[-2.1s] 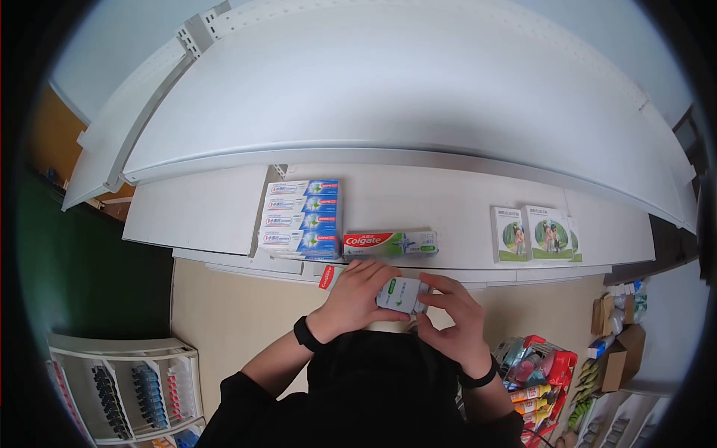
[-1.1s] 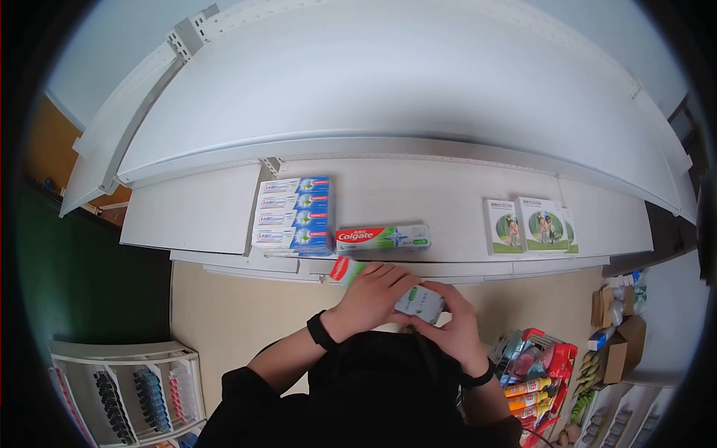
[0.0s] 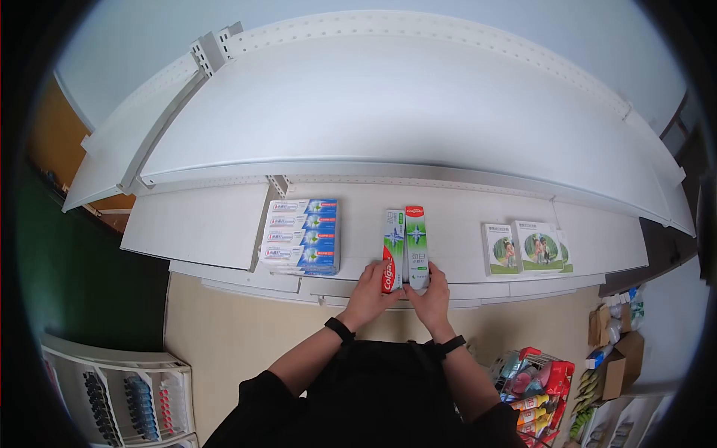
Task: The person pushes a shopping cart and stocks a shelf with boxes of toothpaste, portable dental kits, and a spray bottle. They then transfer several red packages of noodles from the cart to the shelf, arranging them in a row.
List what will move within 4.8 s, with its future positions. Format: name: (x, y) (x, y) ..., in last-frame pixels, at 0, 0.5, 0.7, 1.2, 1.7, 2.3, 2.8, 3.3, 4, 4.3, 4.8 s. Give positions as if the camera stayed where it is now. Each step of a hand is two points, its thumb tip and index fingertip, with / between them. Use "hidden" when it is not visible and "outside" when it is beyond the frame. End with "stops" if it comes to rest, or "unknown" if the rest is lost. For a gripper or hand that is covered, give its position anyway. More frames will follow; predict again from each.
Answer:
green Colgate toothpaste box with red end: (417, 246) (468, 249) (461, 254) (410, 249) (405, 240) (401, 244) stops
green and red Colgate toothpaste box: (392, 250) (416, 263) (398, 265) (385, 240) stops
red and white spray bottle: hidden hidden hidden hidden hidden hidden outside outside outside (498, 371) (437, 250)
left hand: (398, 296)/(387, 260) (385, 263)/(397, 240) (387, 258)/(392, 232) (390, 290)/(389, 259) (388, 284)/(388, 257) (447, 324)/(457, 300) (490, 443)/(494, 441) outside outside/(524, 443) (470, 385)/(480, 370) (384, 297)/(377, 269)
right hand: (410, 287)/(431, 263) (466, 287)/(485, 271) (455, 293)/(474, 276) (409, 295)/(424, 260) (406, 284)/(415, 251) (452, 331)/(472, 307) outside outside outside (474, 386)/(483, 376) (432, 274)/(443, 257)

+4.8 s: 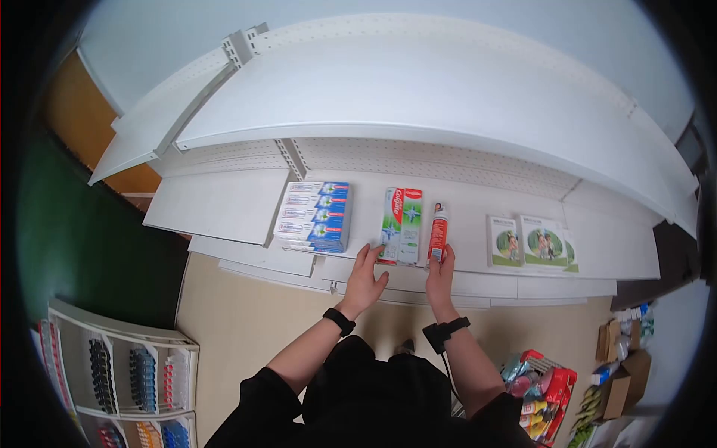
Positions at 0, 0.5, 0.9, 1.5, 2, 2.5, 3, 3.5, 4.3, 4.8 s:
green Colgate toothpaste box with red end: (411, 225) (392, 222) (379, 215) (382, 212) (391, 215) (397, 222) (400, 222) (401, 229) stops
green and red Colgate toothpaste box: (391, 224) (372, 220) (360, 214) (364, 213) (367, 214) (377, 216) (381, 218) (397, 224) stops
red and white spray bottle: (438, 234) (408, 223) (395, 220) (398, 223) (409, 230) (413, 226) (418, 228) stops
left hand: (385, 276)/(380, 247) (372, 265)/(369, 239) (368, 264)/(380, 243) (380, 258)/(389, 239) (388, 262)/(395, 241) (379, 242)/(381, 227) (381, 246)/(381, 227) (434, 299)/(448, 287) (471, 433)/(478, 433) outside
right hand: (434, 258)/(446, 244) (405, 250)/(417, 233) (392, 248)/(404, 231) (396, 249)/(406, 231) (406, 257)/(417, 242) (411, 251)/(419, 235) (415, 249)/(422, 233) (469, 309)/(487, 297) outside outside

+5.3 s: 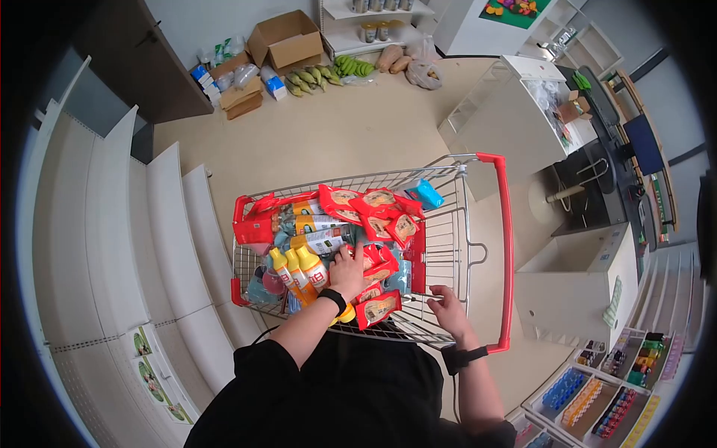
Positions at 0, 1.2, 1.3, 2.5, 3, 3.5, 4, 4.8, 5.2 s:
red noodle package: (379, 309) (379, 309) (379, 309) (379, 309) (379, 309) (379, 309) (379, 309) (373, 306) (388, 290)
red noodle package: hidden (297, 251) (297, 251) (367, 288) (368, 299) (405, 285) (388, 285) (404, 288) (419, 280)
red noodle package: (375, 263) (318, 252) (320, 253) (383, 269) (390, 272) (435, 266) (423, 266) (441, 267) (434, 273)
left hand: (367, 282)/(356, 244) (322, 263)/(306, 247) (324, 264)/(308, 249) (379, 285)/(355, 265) (360, 282)/(358, 282) (364, 280)/(345, 258) (371, 276)/(368, 271) (366, 299)/(366, 291) (381, 259)/(385, 257)
right hand: (428, 301)/(431, 289) (375, 304)/(377, 284) (378, 302)/(377, 285) (393, 264)/(380, 258) (391, 283)/(389, 264) (436, 276)/(431, 264) (424, 278)/(417, 268) (443, 276)/(438, 265) (437, 285)/(432, 262)

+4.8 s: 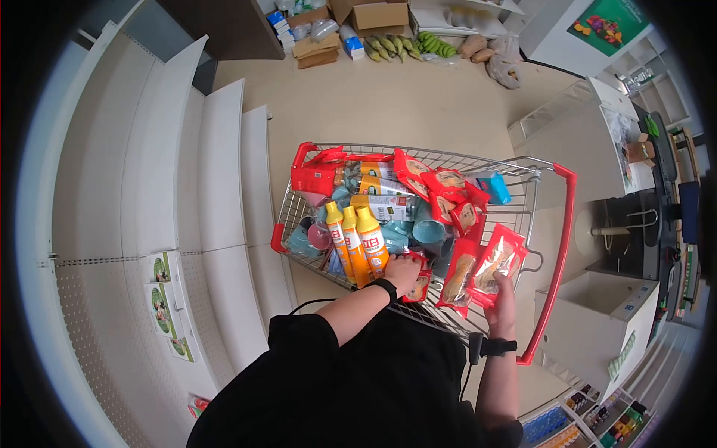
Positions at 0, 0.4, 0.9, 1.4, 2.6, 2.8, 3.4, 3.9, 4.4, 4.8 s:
red noodle package: (417, 286) (442, 273) (423, 312) (319, 410) outside outside outside hidden outside outside
red noodle package: hidden hidden hidden (282, 362) outside outside stops
red noodle package: (458, 276) (478, 273) (448, 289) (257, 410) hidden hidden hidden hidden hidden hidden
red noodle package: (496, 264) (492, 270) (457, 289) (295, 377) hidden hidden hidden hidden hidden hidden
left hand: (413, 277)/(413, 269) (445, 241)/(447, 239) (424, 284)/(435, 274) (294, 398)/(292, 371) unknown
right hand: (497, 273)/(494, 262) (492, 282)/(492, 257) (466, 303)/(474, 248) (298, 398)/(283, 375) outside unknown

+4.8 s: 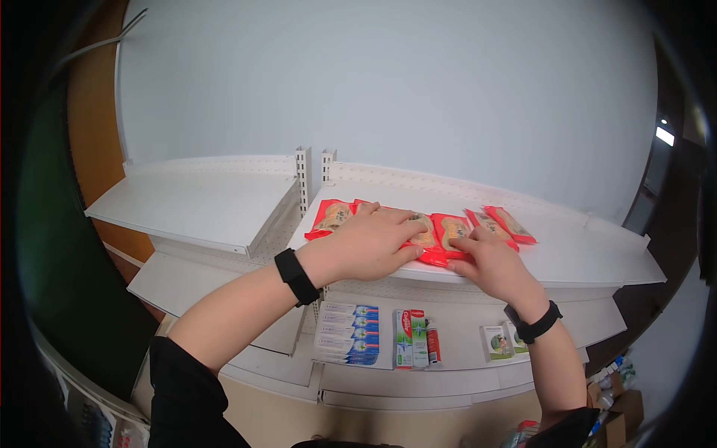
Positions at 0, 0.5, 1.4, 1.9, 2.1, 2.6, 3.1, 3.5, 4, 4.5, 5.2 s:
red noodle package: (510, 224) (510, 224) (543, 253) hidden hidden hidden hidden hidden hidden hidden hidden
left hand: (416, 250)/(419, 227) (432, 258)/(429, 227) (526, 322)/(546, 295) outside outside outside outside outside outside outside outside
right hand: (461, 254)/(461, 246) (495, 265)/(490, 253) (548, 289)/(548, 275) outside outside outside outside outside outside outside unknown

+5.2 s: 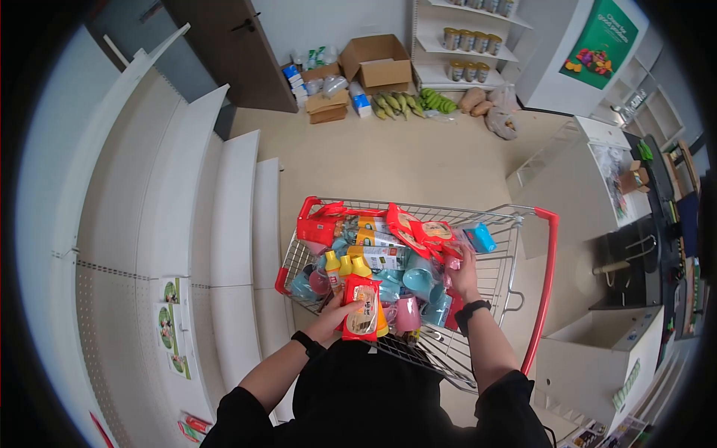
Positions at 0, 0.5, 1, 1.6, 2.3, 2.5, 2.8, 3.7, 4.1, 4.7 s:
red noodle package: (440, 237) (391, 258) (229, 395) hidden hidden hidden hidden hidden hidden hidden
red noodle package: hidden hidden hidden hidden hidden hidden hidden (73, 371) (71, 386) (71, 386)
red noodle package: (361, 308) (348, 306) (235, 389) hidden hidden hidden hidden hidden hidden (64, 349)
left hand: (362, 302)/(363, 291) (339, 298)/(341, 285) (222, 392)/(230, 371) unknown
right hand: (451, 266)/(459, 246) (402, 289)/(401, 280) (257, 408)/(237, 401) unknown

